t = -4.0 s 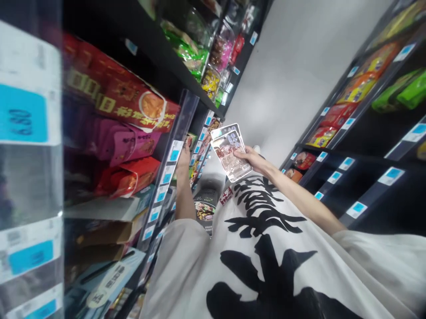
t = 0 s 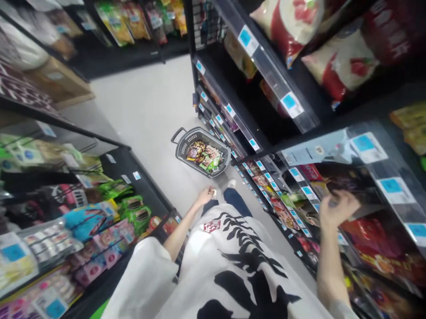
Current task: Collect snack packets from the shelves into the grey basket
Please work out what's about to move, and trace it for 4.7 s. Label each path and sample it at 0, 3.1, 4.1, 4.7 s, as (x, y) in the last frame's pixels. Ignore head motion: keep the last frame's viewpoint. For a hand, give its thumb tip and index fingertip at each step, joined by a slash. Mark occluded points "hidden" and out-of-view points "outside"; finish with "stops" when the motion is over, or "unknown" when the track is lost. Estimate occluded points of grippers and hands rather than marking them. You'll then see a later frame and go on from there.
cream snack packets with green edges: (212, 160) (212, 157) (187, 152) (191, 173)
yellow-brown snack packet: hidden hidden (174, 126) (167, 110)
left hand: (213, 192)/(215, 190) (200, 162)/(201, 165) (178, 125)/(182, 121) (162, 102)/(164, 96)
right hand: (327, 195)/(331, 188) (209, 161)/(210, 162) (184, 158)/(182, 143) (184, 177)/(189, 168)

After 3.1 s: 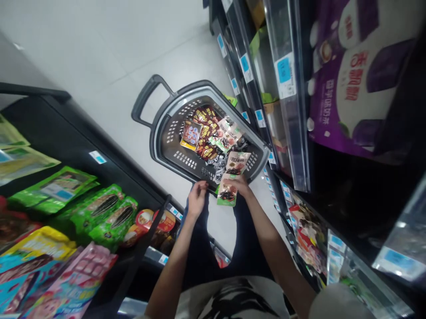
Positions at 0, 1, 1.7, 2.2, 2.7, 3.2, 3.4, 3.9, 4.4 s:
cream snack packets with green edges: (232, 177) hidden hidden outside outside outside outside outside outside

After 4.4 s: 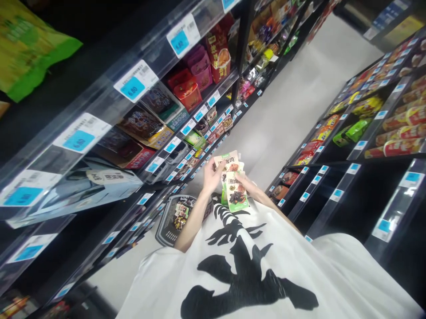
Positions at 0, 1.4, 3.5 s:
cream snack packets with green edges: (232, 182) (235, 197) hidden
bright green-and-white snack packets: hidden (247, 166) (264, 179)
small dark brown sachet: hidden (240, 158) (271, 162)
left hand: (226, 161)/(225, 160) (234, 198)/(233, 187) unknown
right hand: (233, 173)/(228, 175) (239, 176)/(237, 175) (261, 174)/(260, 174)

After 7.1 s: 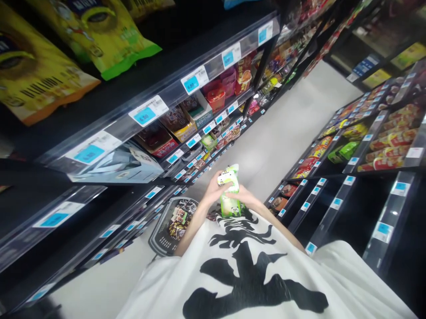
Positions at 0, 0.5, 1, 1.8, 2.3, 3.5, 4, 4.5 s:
grey shopping basket: (174, 226) (174, 226) (174, 226) (174, 226) (174, 226) (174, 226) (174, 226) (171, 255)
bright green-and-white snack packets: (230, 192) (223, 195) (228, 199) (233, 245) (200, 300) (197, 246) (195, 249) (184, 271)
small dark brown sachet: hidden (235, 177) (239, 181) (221, 229) (195, 287) (178, 213) (183, 214) (186, 232)
left hand: (232, 183)/(228, 174) (214, 179)/(215, 181) (224, 196)/(226, 188) (227, 242)/(222, 228) (190, 307)/(187, 277) (192, 243)/(194, 243) (191, 248)/(192, 248) (181, 269)/(182, 269)
right hand: (226, 192)/(224, 185) (229, 187)/(227, 186) (233, 190)/(233, 189) (229, 233)/(230, 228) (201, 297)/(206, 285) (177, 211)/(180, 206) (182, 213)/(186, 209) (185, 228)/(189, 225)

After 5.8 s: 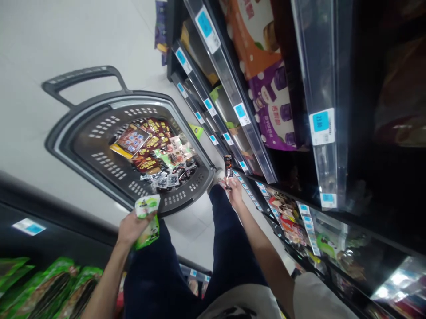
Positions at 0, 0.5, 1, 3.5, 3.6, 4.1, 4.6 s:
grey shopping basket: (136, 152) (124, 152) (113, 154) (124, 165) stops
bright green-and-white snack packets: (147, 221) (135, 215) (117, 218) (190, 226) stops
small dark brown sachet: (228, 167) (225, 167) (221, 168) (213, 130) (213, 129) (216, 128) hidden
left hand: (158, 215)/(147, 217) (145, 219)/(132, 214) (124, 218)/(112, 216) (193, 226)/(196, 222) stops

